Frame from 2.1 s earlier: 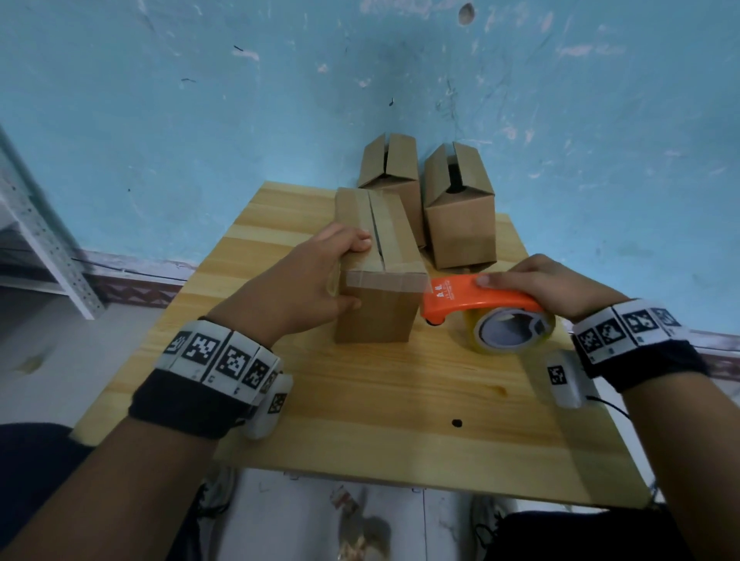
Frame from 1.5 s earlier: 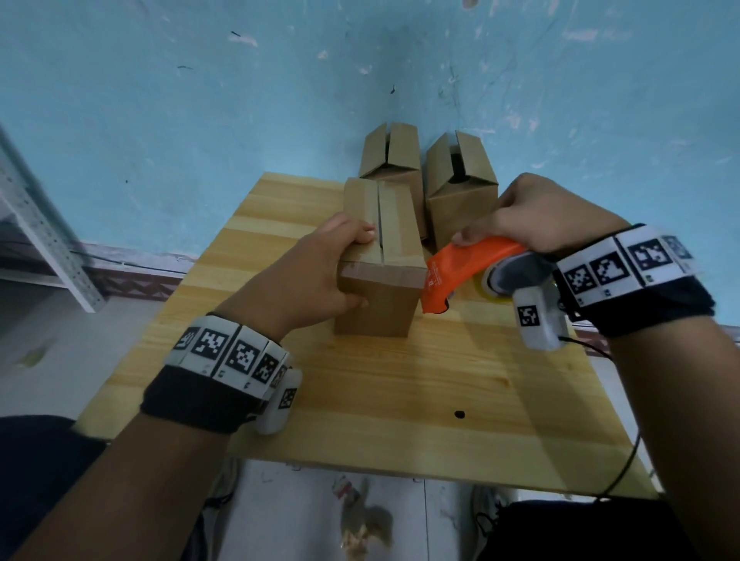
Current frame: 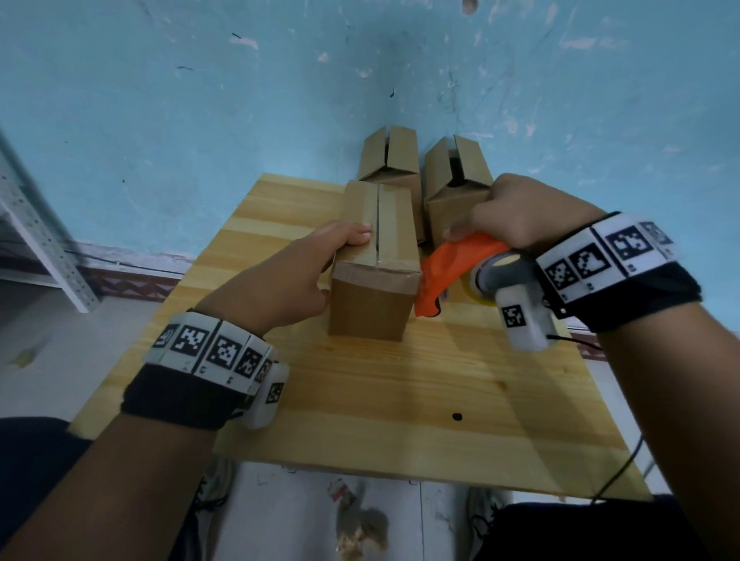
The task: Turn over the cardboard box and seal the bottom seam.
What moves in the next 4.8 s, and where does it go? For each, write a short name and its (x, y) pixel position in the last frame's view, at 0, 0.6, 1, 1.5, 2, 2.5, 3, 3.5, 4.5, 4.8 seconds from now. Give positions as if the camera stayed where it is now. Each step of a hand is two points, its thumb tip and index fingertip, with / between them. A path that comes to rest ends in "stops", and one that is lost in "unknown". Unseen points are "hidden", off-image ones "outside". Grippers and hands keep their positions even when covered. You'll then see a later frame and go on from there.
orange tape dispenser with tape roll: (466, 266) (478, 289) (458, 302) (453, 318) (451, 325) (471, 350) stops
left hand: (334, 298)/(370, 237) (334, 303)/(377, 241) (346, 309)/(377, 240) (346, 319)/(378, 237) (327, 320)/(370, 228) (344, 311)/(373, 227) (350, 304)/(331, 197) (348, 321)/(346, 317) (367, 278)/(369, 239) (357, 276)/(368, 240)
right hand: (452, 228)/(490, 238) (464, 255)/(499, 280) (456, 276)/(488, 308) (451, 297)/(473, 324) (447, 300)/(468, 291) (423, 303)/(417, 267) (413, 316)/(417, 249) (418, 308)/(417, 261) (425, 273)/(408, 286) (420, 270)/(416, 279)

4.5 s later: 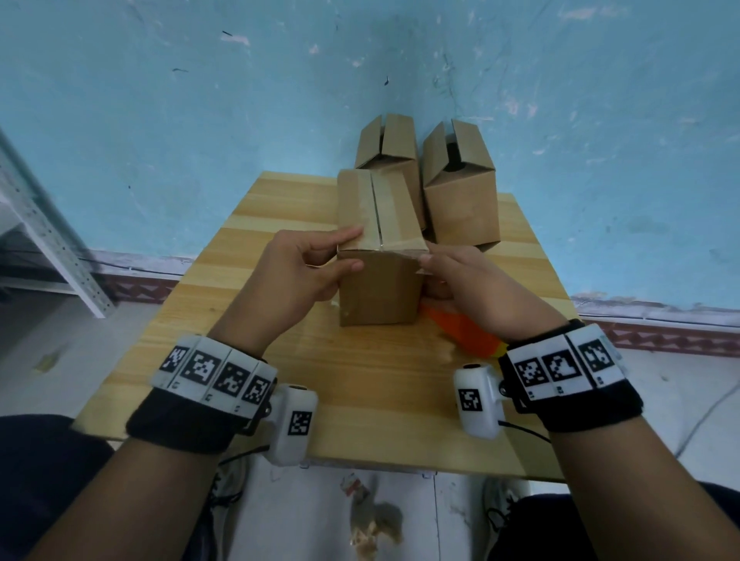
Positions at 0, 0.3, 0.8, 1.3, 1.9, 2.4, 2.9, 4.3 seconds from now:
taped brown cardboard box: (379, 248) (376, 249) (378, 248) (377, 246) (379, 245) (383, 250) (377, 254) (356, 260)
left hand: (359, 266)/(361, 225) (348, 263)/(358, 226) (343, 263)/(343, 231) (355, 259)/(352, 233) (351, 260)/(352, 233) (345, 276)/(335, 238) (342, 327)/(328, 319) (359, 297)/(328, 194)
right hand: (419, 258)/(404, 272) (413, 254)/(410, 263) (421, 256)/(428, 267) (420, 264)/(414, 281) (436, 258)/(421, 256) (409, 279)/(400, 220) (400, 283)/(398, 228) (405, 279)/(399, 239)

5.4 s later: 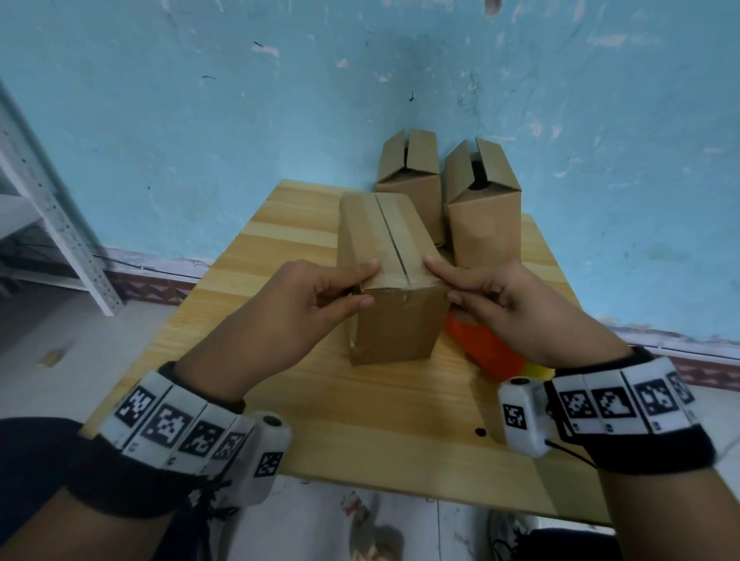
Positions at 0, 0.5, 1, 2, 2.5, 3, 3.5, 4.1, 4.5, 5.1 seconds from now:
taped brown cardboard box: (391, 280) (398, 264) (372, 262) (397, 267) (359, 282) (370, 294) (360, 296) (358, 297) (377, 298) (373, 308)
orange tape dispenser with tape roll: (488, 349) (488, 349) (488, 349) (488, 349) (488, 349) (488, 349) (488, 349) (486, 336) (535, 251) (438, 194)
left hand: (369, 299)/(379, 257) (341, 266)/(353, 241) (338, 286)/(352, 241) (320, 304)/(291, 215) (318, 288)/(278, 204) (323, 302)/(305, 227) (304, 303)/(299, 243) (312, 308)/(313, 230) (325, 318)/(334, 239) (327, 323)/(344, 251)
right hand: (452, 296)/(425, 261) (463, 273)/(465, 235) (403, 315)/(403, 232) (487, 218)/(445, 250) (452, 293)/(426, 303) (465, 270)/(439, 297) (458, 262)/(436, 297) (483, 344)/(503, 324) (586, 233)/(582, 265) (455, 127)/(442, 191)

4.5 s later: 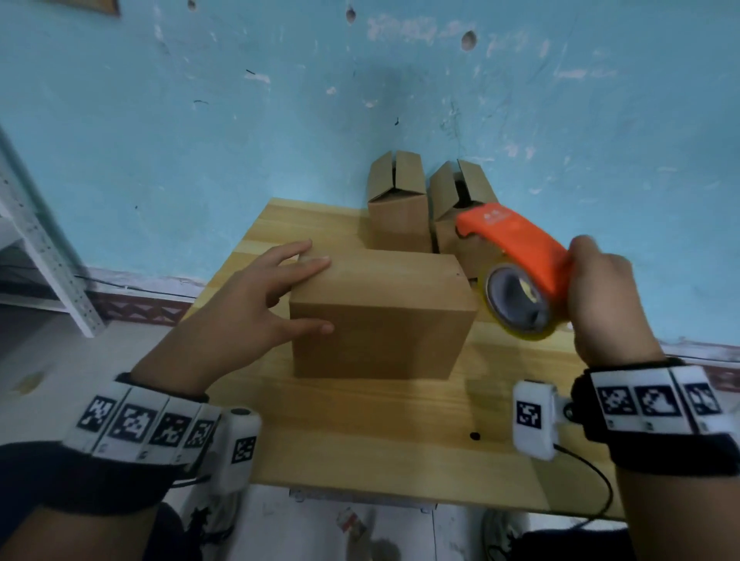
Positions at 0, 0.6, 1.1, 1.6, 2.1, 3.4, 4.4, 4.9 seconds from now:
taped brown cardboard box: (382, 313) (378, 322) (354, 329) (354, 329) (354, 329) (406, 331) (413, 335) (420, 332)
orange tape dispenser with tape roll: (518, 266) (420, 215) (393, 219) (382, 223) (380, 238) (425, 244) (434, 245) (478, 249)
left hand: (331, 333)/(335, 258) (332, 337)/(344, 269) (308, 192)/(354, 226) (331, 218)/(351, 226) (289, 250)/(297, 267) (322, 309)/(328, 338) (403, 339)/(341, 228) (377, 347)/(377, 258)
right hand: (562, 249)/(560, 277) (445, 159)/(433, 213) (430, 167)/(439, 228) (428, 172)/(429, 226) (433, 181)/(451, 236) (453, 184)/(460, 230) (451, 184)/(468, 232) (473, 188)/(524, 229)

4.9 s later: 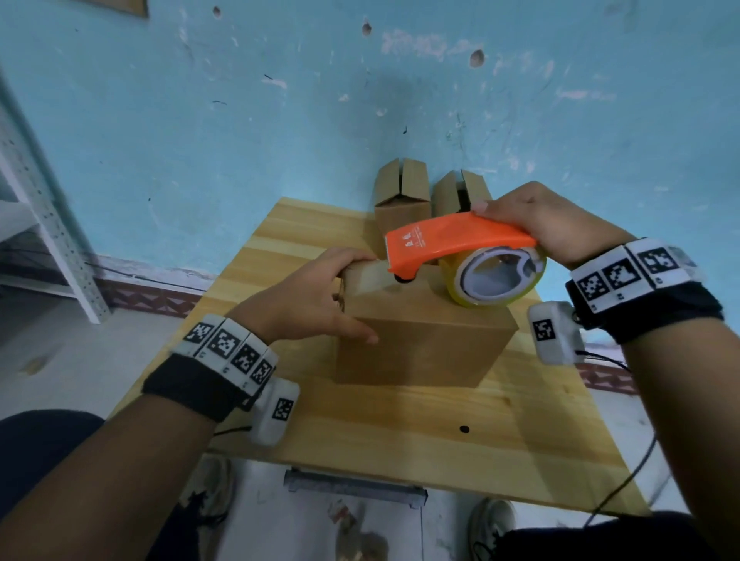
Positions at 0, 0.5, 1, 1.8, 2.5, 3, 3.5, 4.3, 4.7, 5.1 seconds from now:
taped brown cardboard box: (419, 327) (403, 329) (406, 329) (411, 331) (415, 329) (407, 335) (447, 335) (403, 290) stops
orange tape dispenser with tape roll: (472, 254) (522, 282) (575, 321) (553, 359) (523, 311) (517, 315) (517, 290) (500, 289) (482, 307) (473, 302)
left hand: (378, 340)/(381, 259) (346, 336)/(365, 258) (339, 338)/(365, 260) (340, 340)/(372, 262) (339, 347)/(369, 261) (326, 321)/(381, 260) (454, 377)/(472, 328) (378, 285)/(384, 267) (396, 281)/(415, 292) (394, 291)/(415, 289)
right hand: (472, 200)/(516, 239) (532, 252)/(547, 283) (594, 299)/(581, 321) (546, 331)/(568, 364) (513, 289)/(559, 305) (521, 293)/(550, 339) (547, 265)/(562, 319) (509, 249)/(489, 290) (489, 269)/(484, 311) (483, 266)/(471, 300)

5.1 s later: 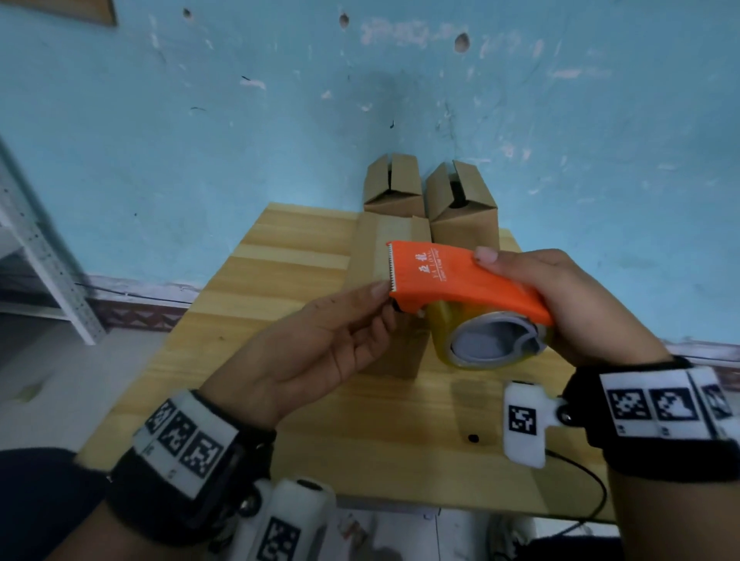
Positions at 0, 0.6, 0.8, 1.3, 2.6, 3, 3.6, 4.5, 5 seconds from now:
taped brown cardboard box: (379, 283) (379, 283) (379, 283) (379, 283) (392, 292) (393, 293) (379, 292) (360, 289) (358, 289)
orange tape dispenser with tape roll: (472, 298) (477, 301) (470, 305) (518, 304) (507, 318) (507, 319) (474, 317) (494, 327) (495, 342)
left hand: (382, 293)/(404, 289) (368, 299)/(376, 302) (362, 303)/(368, 309) (336, 285)/(340, 290) (354, 279)/(346, 330) (347, 279)/(346, 331) (373, 327)/(386, 252) (363, 314)/(370, 269) (365, 319)/(368, 274)
right hand: (479, 257)/(468, 297) (486, 264)/(481, 307) (480, 267)/(473, 307) (522, 269)/(516, 313) (511, 293)/(494, 329) (514, 293)/(496, 327) (478, 287)/(463, 320) (508, 305)/(483, 331) (493, 321)/(493, 357)

